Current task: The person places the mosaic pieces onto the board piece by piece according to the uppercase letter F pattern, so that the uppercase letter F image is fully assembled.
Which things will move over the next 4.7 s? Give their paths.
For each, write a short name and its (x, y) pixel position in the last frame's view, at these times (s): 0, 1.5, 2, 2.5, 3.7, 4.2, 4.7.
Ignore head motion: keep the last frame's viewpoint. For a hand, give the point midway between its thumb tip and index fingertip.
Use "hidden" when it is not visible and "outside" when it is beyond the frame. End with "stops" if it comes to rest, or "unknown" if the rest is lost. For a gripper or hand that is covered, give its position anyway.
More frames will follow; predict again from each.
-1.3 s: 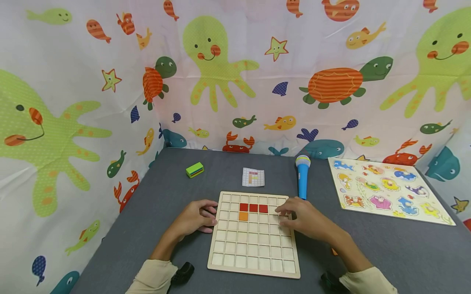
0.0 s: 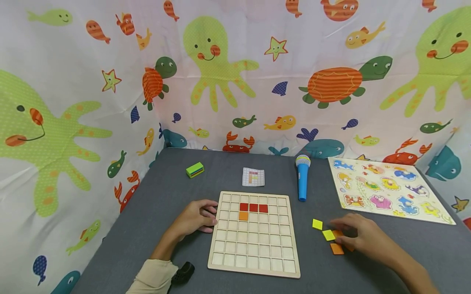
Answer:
orange square tile: (350, 247) (351, 244) (347, 239) (335, 233) (295, 226) (278, 224) (265, 224)
right hand: (330, 231) (347, 241) (344, 237) (331, 234) (293, 226) (276, 224) (264, 224)

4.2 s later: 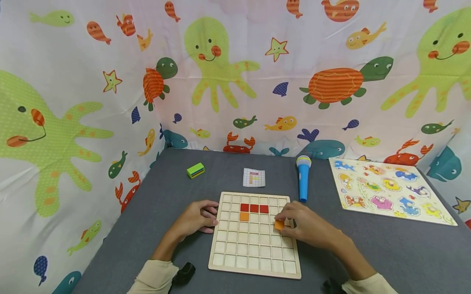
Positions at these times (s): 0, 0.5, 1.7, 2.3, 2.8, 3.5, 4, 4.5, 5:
orange square tile: (279, 225) (266, 224) (243, 226) stops
right hand: (277, 225) (264, 225) (244, 226) (245, 225) (248, 225) (270, 225) (290, 224) (313, 227) (332, 230)

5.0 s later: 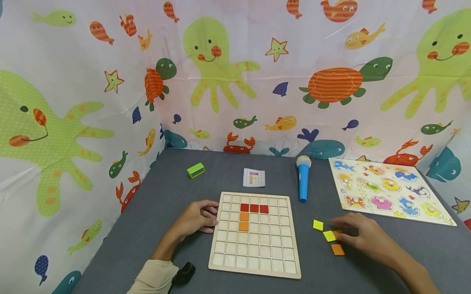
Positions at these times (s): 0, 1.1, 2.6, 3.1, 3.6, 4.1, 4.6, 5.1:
orange square tile: (337, 234) (341, 237) (311, 225) (294, 224) (280, 225) (268, 227) (255, 230) (247, 233)
right hand: (332, 229) (339, 234) (308, 225) (292, 223) (279, 224) (268, 226) (254, 230) (247, 233)

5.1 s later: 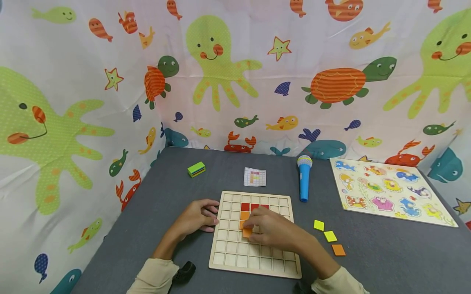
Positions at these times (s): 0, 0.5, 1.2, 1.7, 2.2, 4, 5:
yellow square tile: (330, 236) (330, 236) (330, 236) (330, 236) (330, 236) (332, 236) (342, 237)
right hand: (247, 233) (245, 235) (244, 235) (252, 233) (268, 230) (323, 234) (334, 235)

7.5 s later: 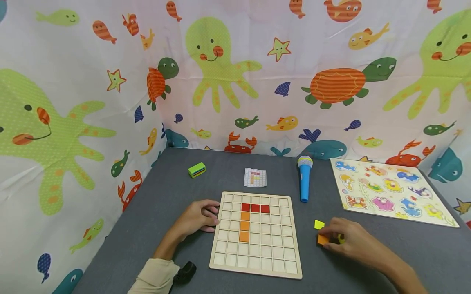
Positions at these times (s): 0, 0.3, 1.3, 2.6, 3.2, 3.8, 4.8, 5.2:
orange square tile: (322, 240) (310, 236) (274, 235) (244, 246) stops
right hand: (320, 240) (306, 235) (271, 236) (243, 246) (243, 247) (257, 236) (305, 232) (321, 235)

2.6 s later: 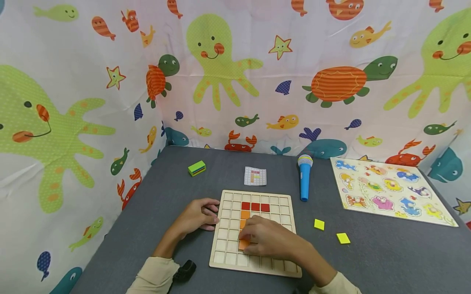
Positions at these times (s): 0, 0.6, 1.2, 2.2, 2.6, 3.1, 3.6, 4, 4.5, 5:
right hand: (243, 244) (243, 245) (257, 235) (305, 230) (321, 233) (336, 238) (340, 239) (342, 239) (342, 239) (336, 236)

